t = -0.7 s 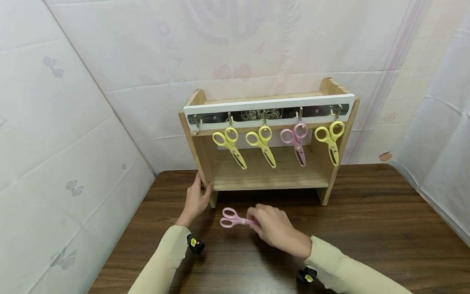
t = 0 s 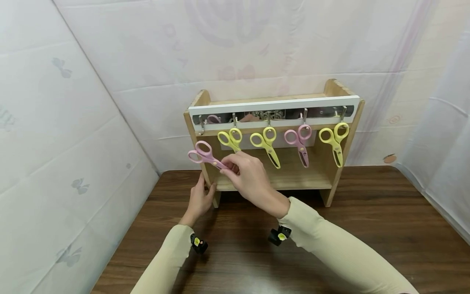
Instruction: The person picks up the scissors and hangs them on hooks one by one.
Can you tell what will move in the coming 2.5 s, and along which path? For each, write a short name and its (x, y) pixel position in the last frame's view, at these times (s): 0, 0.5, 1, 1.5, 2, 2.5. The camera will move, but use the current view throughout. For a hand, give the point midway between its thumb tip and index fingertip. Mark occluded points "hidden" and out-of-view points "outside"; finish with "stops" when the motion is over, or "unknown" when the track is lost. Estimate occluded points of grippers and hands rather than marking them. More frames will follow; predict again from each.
pink scissors: (209, 158) (209, 148) stops

